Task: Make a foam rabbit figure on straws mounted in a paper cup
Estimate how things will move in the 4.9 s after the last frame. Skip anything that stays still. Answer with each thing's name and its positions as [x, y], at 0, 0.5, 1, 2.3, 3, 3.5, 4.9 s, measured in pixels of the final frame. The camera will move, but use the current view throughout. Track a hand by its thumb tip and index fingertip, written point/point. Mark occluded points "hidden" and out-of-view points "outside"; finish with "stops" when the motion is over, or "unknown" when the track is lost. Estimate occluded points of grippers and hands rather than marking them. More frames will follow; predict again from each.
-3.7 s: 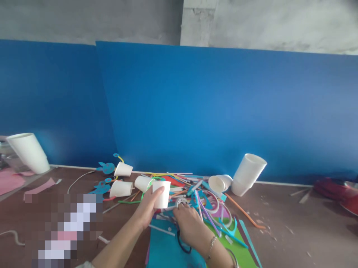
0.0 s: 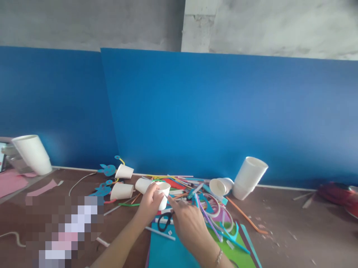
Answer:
white paper cup: [163, 196] [164, 197] [159, 192] [163, 195] [161, 190] [155, 185] [153, 174]
black-handled scissors: [171, 212] [172, 210] [182, 212] [186, 205] [182, 212] hidden [171, 243]
left hand: [164, 192]/[162, 193] [166, 194]/[163, 195] [160, 185]/[153, 178] [164, 190]/[160, 177] [166, 193]/[159, 179] [159, 187]/[154, 177] [150, 169]/[154, 167]
right hand: [177, 212]/[167, 199] [178, 213]/[168, 198] [189, 211]/[172, 196] [182, 201]/[172, 201] [181, 208]/[171, 202] unknown

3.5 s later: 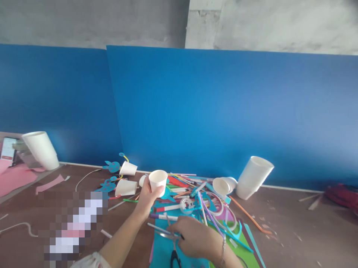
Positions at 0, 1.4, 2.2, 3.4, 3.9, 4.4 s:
white paper cup: [158, 182] [157, 171] [140, 164] [149, 166] [159, 172] [161, 172]
paper cup with green straws and blue foam rabbit: [143, 181] [143, 181] [143, 181] [151, 185] hidden hidden
left hand: [163, 185]/[157, 175] [154, 166]/[158, 165] [137, 157]/[144, 155] [148, 160]/[152, 157] [165, 168]/[163, 164] [169, 175]/[161, 165]

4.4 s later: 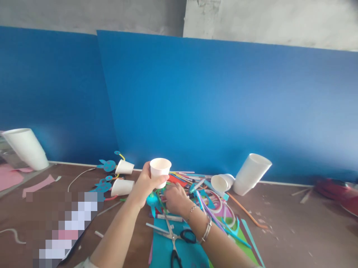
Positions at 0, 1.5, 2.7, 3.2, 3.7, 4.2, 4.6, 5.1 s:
white paper cup: [160, 172] [169, 184] [179, 186] [179, 184] [178, 186] stops
thin wooden stick: hidden [212, 175] [233, 182] [215, 195] [194, 209] [195, 204] [189, 193] [166, 172]
left hand: [168, 175]/[159, 164] [166, 173]/[174, 176] [188, 196]/[178, 176] [187, 194]/[178, 175] [183, 193]/[177, 176] [180, 193]/[176, 178] [180, 191]/[176, 178] [180, 182]/[181, 175]
right hand: [167, 200]/[166, 200] [244, 172]/[243, 175] [229, 183]/[223, 181] [209, 196]/[205, 192] [194, 207]/[185, 203] [194, 202]/[188, 198] [191, 195]/[186, 191] [193, 180]/[186, 180]

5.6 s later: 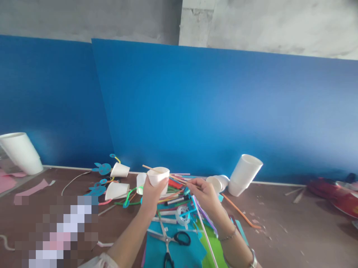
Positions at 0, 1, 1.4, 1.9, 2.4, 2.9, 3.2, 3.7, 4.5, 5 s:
thin wooden stick: [169, 176] [188, 185] [189, 197] [186, 215] [175, 224] [174, 224] [170, 219] [169, 214] [177, 204] [180, 202]
left hand: [169, 177]/[160, 172] [168, 179]/[161, 169] [168, 183]/[162, 169] [169, 185]/[164, 169] [169, 186]/[163, 171] [169, 187]/[165, 172] [167, 184]/[163, 171] [166, 183]/[162, 173] stops
right hand: [186, 183]/[185, 189] [197, 188]/[201, 198] [197, 206]/[206, 219] [186, 223]/[171, 218] [172, 221]/[163, 218] [171, 223]/[162, 217] [167, 219]/[158, 218] [163, 212]/[156, 213] [169, 197]/[159, 202] [175, 194]/[167, 200]

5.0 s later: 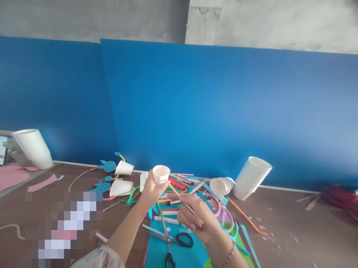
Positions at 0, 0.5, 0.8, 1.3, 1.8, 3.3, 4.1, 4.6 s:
white paper cup: [161, 176] [161, 176] [160, 175] [159, 175] [147, 171] [167, 177] [177, 186] [177, 187]
black-handled scissors: [168, 240] [168, 240] [168, 240] [168, 240] [168, 240] [192, 195] [188, 199] [186, 198]
left hand: [168, 181]/[162, 170] [167, 181]/[162, 170] [167, 179]/[159, 169] [166, 179]/[159, 169] [156, 172]/[147, 165] [170, 185]/[163, 169] [177, 198]/[177, 177] [178, 197]/[177, 179]
right hand: [179, 195]/[170, 200] [174, 199]/[164, 204] [177, 195]/[166, 201] [177, 195]/[164, 202] [194, 210]/[188, 217] [194, 195]/[190, 184] [186, 196]/[186, 193] [186, 195]/[185, 193]

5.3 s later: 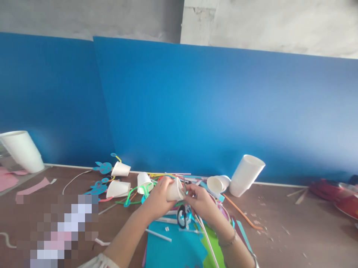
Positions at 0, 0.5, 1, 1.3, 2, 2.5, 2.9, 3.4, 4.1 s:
white paper cup: [175, 190] [175, 188] [171, 187] [165, 178] [166, 181] [166, 182] [169, 183] [172, 184] [172, 185]
black-handled scissors: [185, 199] [182, 199] [190, 206] [195, 219] [171, 241] stops
thin wooden stick: hidden hidden hidden hidden hidden [200, 188] [215, 186] [214, 206] [206, 208]
left hand: [176, 199]/[176, 184] [176, 198]/[177, 183] [170, 193]/[174, 181] [170, 185]/[165, 172] [174, 190]/[166, 174] [174, 191]/[169, 176] [179, 195]/[173, 176] stops
right hand: [185, 199]/[181, 195] [183, 196]/[181, 192] [192, 204]/[188, 203] [194, 218]/[186, 216] [198, 196]/[194, 195] [206, 193]/[204, 195] [206, 184]/[206, 187] [190, 192]/[189, 197] [188, 195]/[184, 197]

